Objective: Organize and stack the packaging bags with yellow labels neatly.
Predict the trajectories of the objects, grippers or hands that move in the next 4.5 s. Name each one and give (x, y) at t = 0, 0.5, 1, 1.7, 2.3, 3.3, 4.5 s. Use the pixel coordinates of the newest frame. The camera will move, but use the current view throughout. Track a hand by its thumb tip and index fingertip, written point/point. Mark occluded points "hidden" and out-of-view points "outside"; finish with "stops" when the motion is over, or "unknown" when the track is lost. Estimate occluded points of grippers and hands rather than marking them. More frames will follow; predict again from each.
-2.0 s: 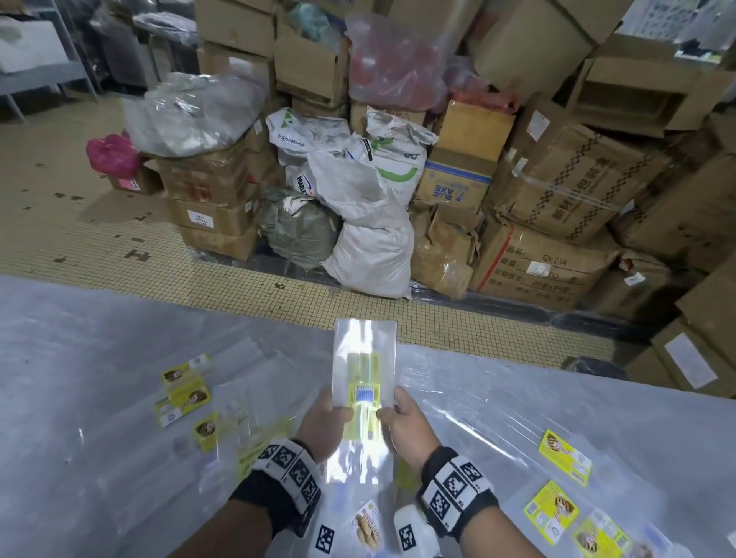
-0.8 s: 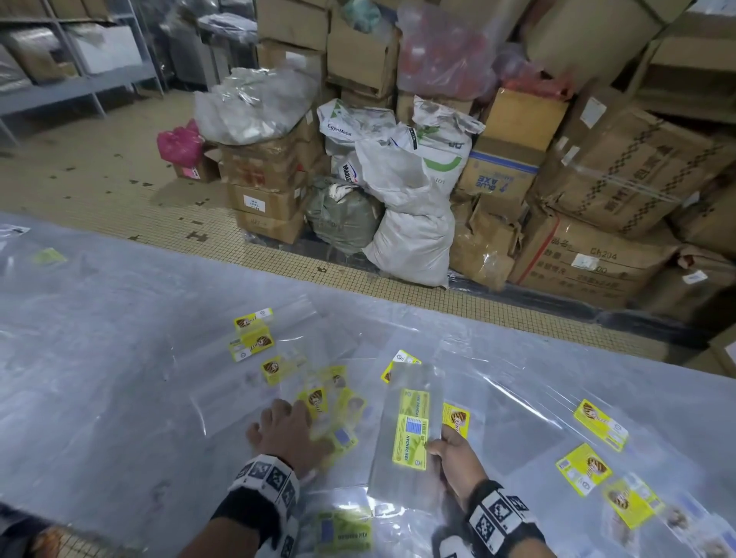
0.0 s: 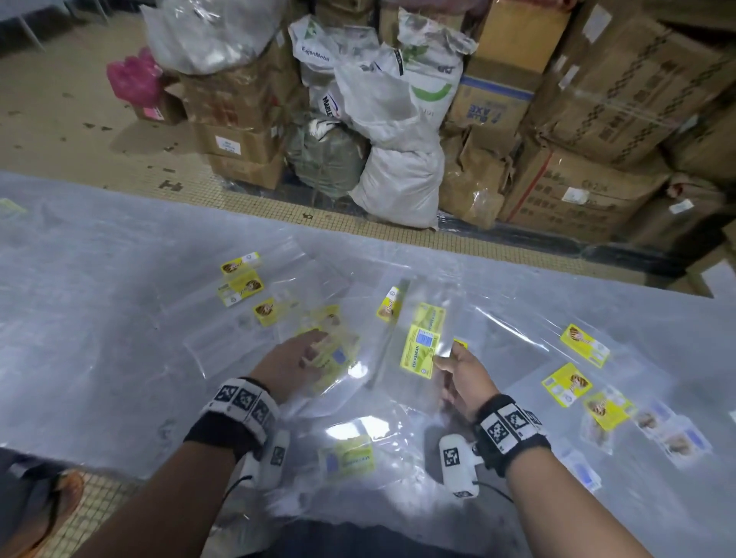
stack of clear bags with yellow-green labels: (421, 345) (468, 381) (452, 407) (395, 392) (385, 360) (402, 290) (401, 291)
clear bag with yellow-green label: (331, 362) (335, 464) (334, 456) (346, 358) hidden hidden hidden
clear bag with yellow-green label: (346, 459) (346, 459) (340, 453) (357, 341) hidden hidden hidden
left hand: (322, 369)/(332, 336) (316, 460)/(347, 422) (328, 466)/(342, 409) (356, 355)/(343, 319) (380, 362)/(365, 327) (390, 294)/(391, 267) (385, 308)/(370, 289)
right hand: (437, 362)/(440, 358) (481, 405)/(483, 404) (463, 430)/(460, 422) (399, 403)/(395, 384) (413, 349)/(412, 339) (419, 296)/(420, 272) (414, 307)/(413, 299)

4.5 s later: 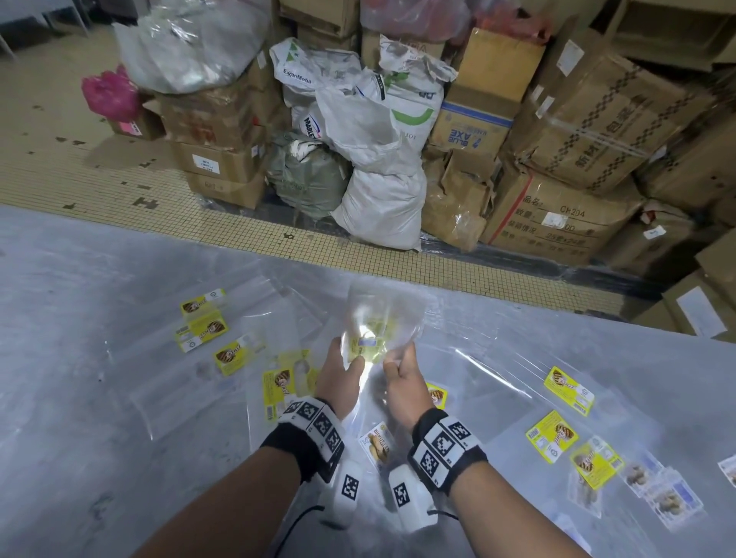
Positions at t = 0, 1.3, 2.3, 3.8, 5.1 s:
stack of clear bags with yellow-green labels: (375, 337) (364, 390) (366, 374) (375, 314) (394, 270)
left hand: (357, 356)/(343, 333) (295, 400)/(308, 388) (299, 360)/(308, 357) (332, 313)/(330, 301) (352, 270)/(343, 262)
right hand: (389, 356)/(389, 346) (430, 400)/(426, 384) (419, 386)/(434, 382) (422, 325)/(426, 314) (439, 287)/(440, 279)

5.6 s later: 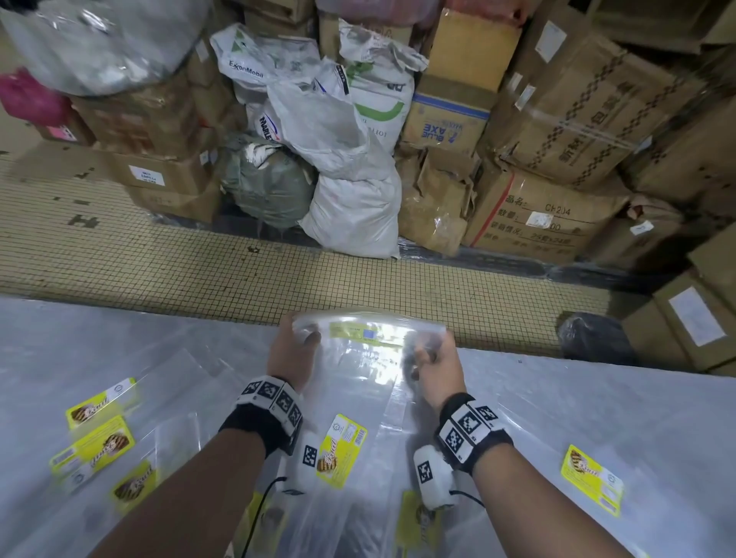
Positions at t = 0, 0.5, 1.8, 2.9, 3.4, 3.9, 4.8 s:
stack of clear bags with yellow-green labels: (367, 335) (368, 336) (493, 539) outside outside outside outside
left hand: (312, 334)/(305, 321) (313, 327)/(313, 334) (423, 517)/(388, 443) outside outside outside outside
right hand: (422, 351)/(427, 333) (426, 354)/(425, 342) outside/(577, 557) outside outside outside outside

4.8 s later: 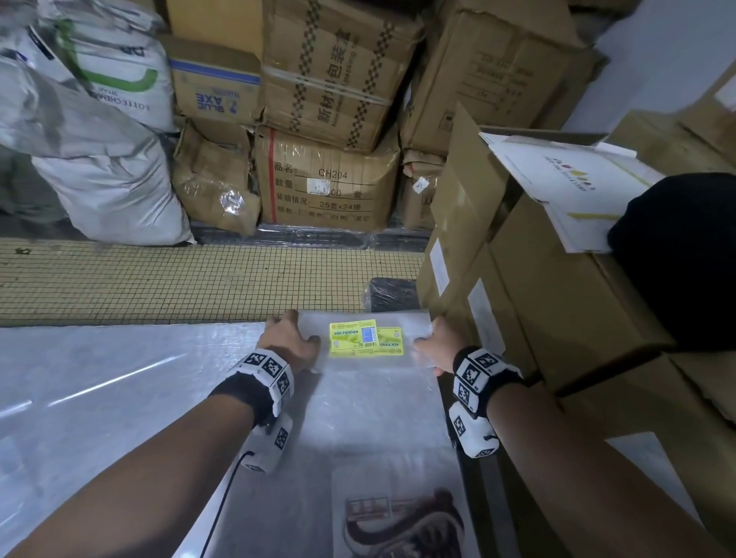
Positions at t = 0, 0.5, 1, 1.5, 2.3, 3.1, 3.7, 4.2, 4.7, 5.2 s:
left hand: (314, 339)/(296, 319) (317, 396)/(316, 304) (314, 386)/(314, 308) (311, 384)/(316, 322) (311, 383)/(314, 309) (312, 360)/(299, 317) (309, 349)/(301, 329) (298, 366)/(285, 326) (153, 512)/(133, 455) outside
right hand: (417, 341)/(427, 334) (410, 360)/(420, 302) (414, 378)/(418, 308) (415, 380)/(418, 310) (416, 384)/(415, 312) (424, 324)/(428, 319) (431, 311)/(415, 328) (426, 338)/(431, 340) (239, 431)/(246, 404) (140, 549)/(163, 490)

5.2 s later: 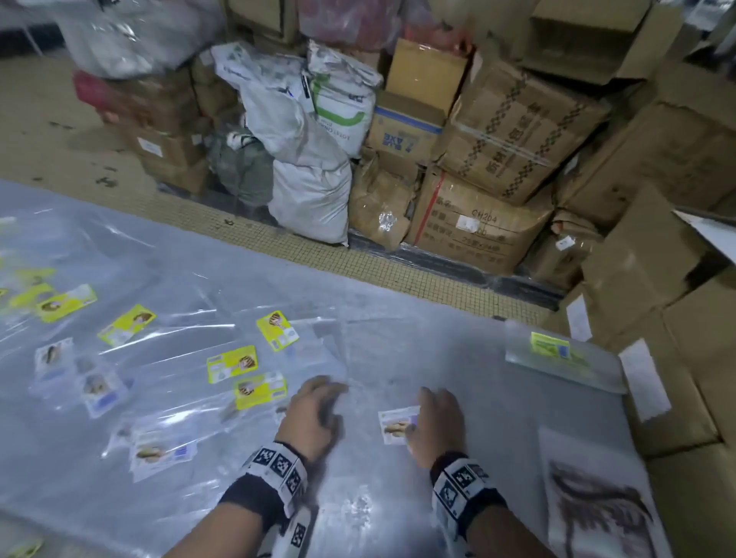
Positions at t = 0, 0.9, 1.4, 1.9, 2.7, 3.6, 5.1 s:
bunch of long clear bags with yellow labels: (232, 365) (247, 375) (252, 371) (253, 362) (214, 359) (195, 359) (164, 370)
long clear bag with yellow label: (277, 330) (286, 347) (291, 351) (281, 353) hidden hidden hidden
long clear bag with yellow label: (260, 390) (261, 409) (256, 405) (265, 389) (257, 384) (265, 368) hidden
left hand: (333, 424)/(346, 391) (239, 397)/(233, 361) (233, 376)/(234, 351) (257, 377)/(241, 349) (190, 380)/(203, 355) (169, 377)/(184, 350) (85, 364)/(114, 332)
right hand: (407, 432)/(418, 401) (313, 391)/(328, 361) (316, 397)/(313, 377) (273, 404)/(293, 384) (196, 417)/(205, 387) (257, 395)/(273, 367) (159, 396)/(169, 364)

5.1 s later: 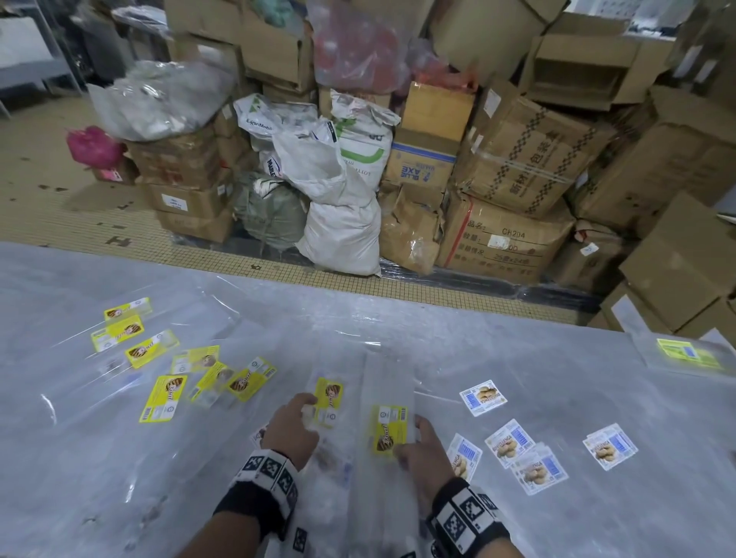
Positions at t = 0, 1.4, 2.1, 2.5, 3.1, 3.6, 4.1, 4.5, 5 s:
bunch of long clear bags with yellow labels: (389, 430) (341, 402) (306, 389) (273, 384) (249, 377) (243, 373) (254, 357) (212, 367) (268, 379)
long clear bag with yellow label: (251, 379) (251, 379) (245, 379) (223, 378) (172, 375) (159, 370) (159, 370) (176, 377) (194, 385)
long clear bag with yellow label: (163, 398) (163, 398) (164, 397) (170, 401) (185, 407) (180, 404) (186, 391) hidden hidden
left hand: (310, 438)/(318, 401) (330, 443)/(320, 407) (231, 409)/(226, 373) (222, 421)/(230, 382) (183, 414)/(188, 370) (168, 405)/(177, 370) (175, 379)/(185, 350) (197, 380)/(207, 355) (197, 421)/(214, 370)
right hand: (400, 457)/(397, 424) (357, 417)/(345, 401) (311, 411)/(311, 382) (271, 400)/(277, 383) (246, 391)/(261, 372) (247, 390)/(253, 371) (258, 378)/(259, 351) (219, 393)/(219, 363) (276, 402)/(282, 365)

